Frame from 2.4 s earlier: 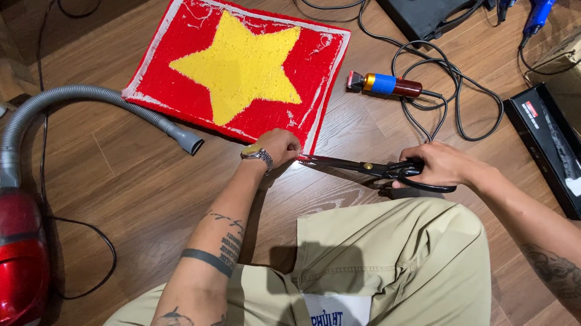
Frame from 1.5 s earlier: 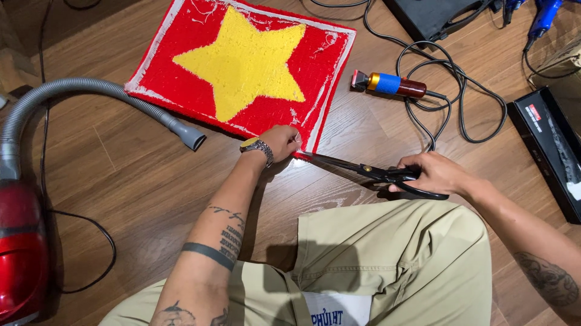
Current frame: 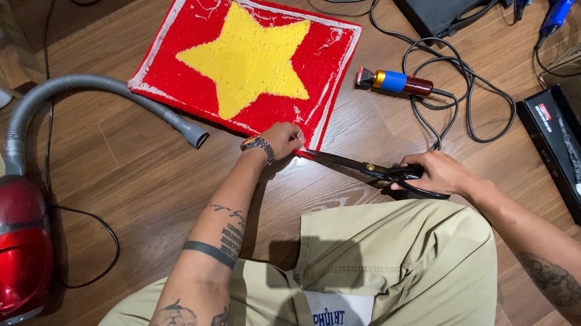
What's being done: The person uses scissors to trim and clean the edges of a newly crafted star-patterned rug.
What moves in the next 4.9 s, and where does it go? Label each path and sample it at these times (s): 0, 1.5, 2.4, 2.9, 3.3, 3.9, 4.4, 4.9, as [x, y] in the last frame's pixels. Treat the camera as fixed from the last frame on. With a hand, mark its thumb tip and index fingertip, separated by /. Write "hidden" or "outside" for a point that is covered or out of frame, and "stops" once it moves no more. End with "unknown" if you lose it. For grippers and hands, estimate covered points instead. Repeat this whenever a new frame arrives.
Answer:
large black scissors: [376, 170] [372, 168] [369, 167] [368, 167] [367, 167] [371, 161] [372, 159] [377, 159]
left hand: [301, 145]/[299, 143] [296, 146]/[296, 144] [296, 143]/[296, 143] [284, 146]/[291, 132] [281, 148]/[278, 125] [288, 145]/[280, 120] [289, 144]/[281, 119] [294, 154]/[291, 140]
right hand: [400, 188]/[405, 176] [396, 187]/[404, 176] [393, 181]/[398, 173] [389, 184]/[401, 175] [386, 185]/[399, 174] [390, 179]/[405, 171] [392, 175]/[411, 165] [396, 177]/[417, 164]

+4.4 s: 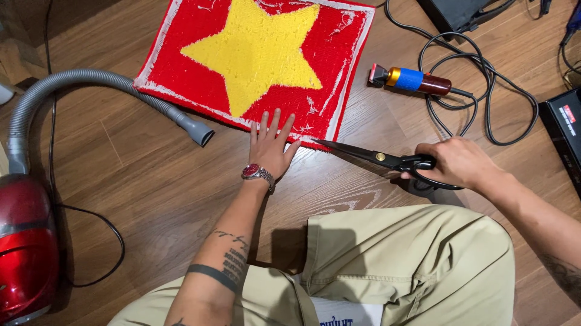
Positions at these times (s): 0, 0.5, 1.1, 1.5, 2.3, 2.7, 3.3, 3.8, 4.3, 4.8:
left hand: [299, 142]/[291, 116] [304, 153]/[302, 138] [311, 162]/[309, 141] [310, 162]/[308, 141] [308, 156]/[306, 143] stops
right hand: [407, 176]/[427, 165] [411, 178]/[434, 164] [413, 176]/[436, 159] [427, 165]/[436, 152] [416, 170]/[430, 154] [410, 173]/[431, 156] [417, 168]/[426, 154] [408, 173]/[426, 158] [403, 175]/[424, 161] [410, 172]/[426, 159]

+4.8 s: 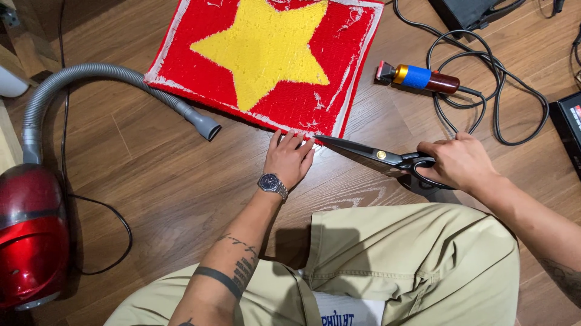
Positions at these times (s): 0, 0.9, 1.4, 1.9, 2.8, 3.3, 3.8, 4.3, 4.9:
right hand: [416, 170]/[433, 157] [404, 174]/[429, 162] [418, 167]/[426, 156] [401, 174]/[424, 158] [414, 166]/[425, 155] [411, 167]/[425, 154] [401, 174]/[427, 158] [401, 169]/[419, 157] [396, 174]/[421, 159]

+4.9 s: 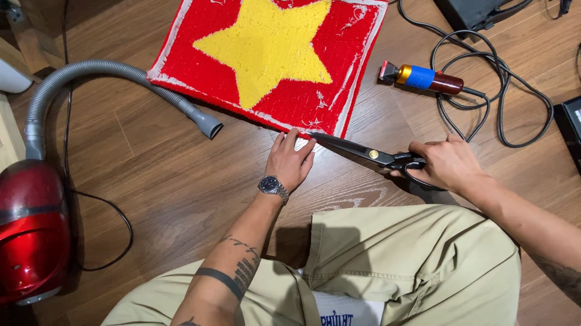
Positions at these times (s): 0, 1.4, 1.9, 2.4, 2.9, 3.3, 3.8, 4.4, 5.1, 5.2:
large black scissors: [379, 157] [375, 155] [375, 154] [371, 155] [372, 154] [371, 153] [367, 150] [366, 147] [378, 148] [378, 149]
left hand: [311, 153]/[313, 140] [313, 153]/[315, 139] [313, 152]/[314, 139] [314, 152]/[314, 141] [314, 152]/[314, 138] [313, 152]/[312, 139] [316, 154]/[310, 134] [316, 157]/[295, 125] [296, 133]/[292, 116] [297, 131]/[292, 114]
right hand: [398, 175]/[423, 160] [404, 166]/[412, 151] [401, 169]/[412, 152] [395, 172]/[406, 157] [401, 167]/[409, 152] [394, 169]/[405, 153] [387, 168]/[403, 156] [388, 165]/[403, 152] [398, 164]/[421, 151] [397, 166]/[421, 151]

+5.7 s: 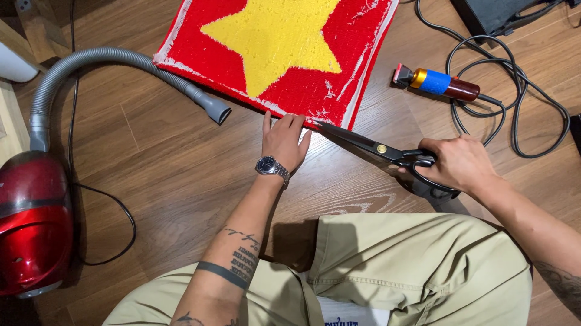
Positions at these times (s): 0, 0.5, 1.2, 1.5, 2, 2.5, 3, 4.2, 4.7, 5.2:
right hand: [403, 172]/[431, 160] [412, 163]/[431, 150] [406, 161]/[429, 152] [407, 168]/[434, 159] [421, 164]/[434, 150] stops

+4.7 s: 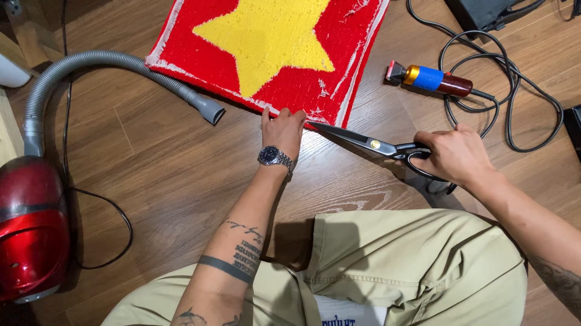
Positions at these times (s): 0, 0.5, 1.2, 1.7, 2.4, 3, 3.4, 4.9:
large black scissors: [380, 147] [380, 146] [381, 142] [394, 136] [389, 143] [391, 153] stops
red rug with yellow star: [267, 34] [267, 32] [267, 33] [267, 35] [265, 32] [272, 41] [271, 47] [274, 47]
left hand: [304, 121]/[303, 119] [302, 121]/[303, 117] [301, 123]/[300, 117] [307, 117]/[299, 115] [296, 119]/[294, 120] [305, 131]/[303, 128] [303, 130]/[300, 135] [301, 131]/[304, 124]
right hand: [411, 158]/[429, 148] [414, 160]/[428, 146] [415, 154]/[427, 141] [415, 156]/[432, 146] [421, 165]/[420, 148] [415, 172]/[427, 155] [417, 175]/[430, 156] [418, 169]/[421, 149]

